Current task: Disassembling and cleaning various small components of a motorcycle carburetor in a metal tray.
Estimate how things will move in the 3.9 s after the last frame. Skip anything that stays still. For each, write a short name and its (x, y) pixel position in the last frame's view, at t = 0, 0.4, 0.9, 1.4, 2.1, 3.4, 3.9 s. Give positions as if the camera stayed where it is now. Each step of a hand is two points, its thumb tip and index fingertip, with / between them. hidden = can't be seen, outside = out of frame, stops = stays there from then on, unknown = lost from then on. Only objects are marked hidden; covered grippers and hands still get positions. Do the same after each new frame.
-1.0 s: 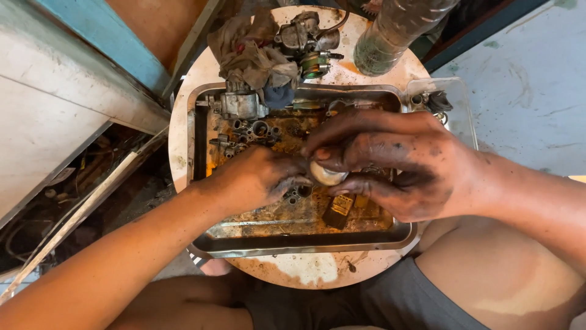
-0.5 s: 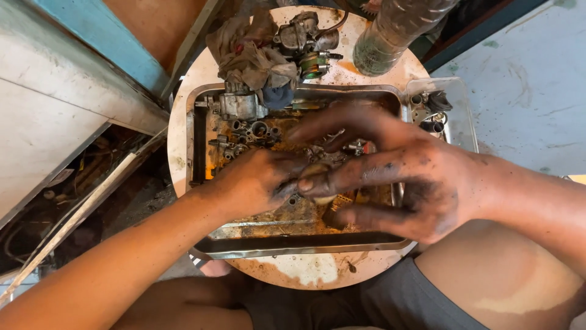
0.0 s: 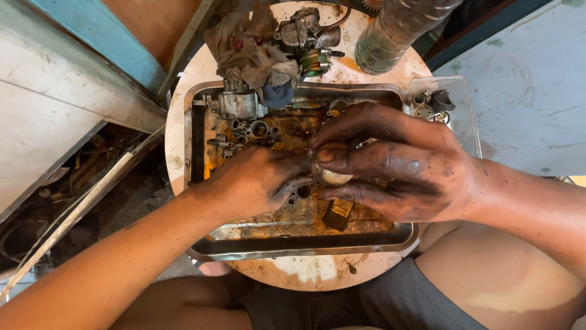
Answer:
screwdriver with round cream handle: (333, 171) (335, 167) (329, 167) (327, 169) (322, 176) (317, 184) (319, 190)
left hand: (292, 190)/(309, 173) (302, 186)/(314, 179) (290, 186)/(309, 176) (295, 183)/(312, 177) (282, 189)/(309, 181) (286, 190)/(293, 190) (292, 191)/(298, 185)
right hand: (329, 196)/(329, 165) (333, 188)/(330, 166) (323, 195)/(321, 158) (320, 203)/(321, 161) (350, 186)/(340, 187) (335, 183)/(317, 192) (353, 204)/(312, 193)

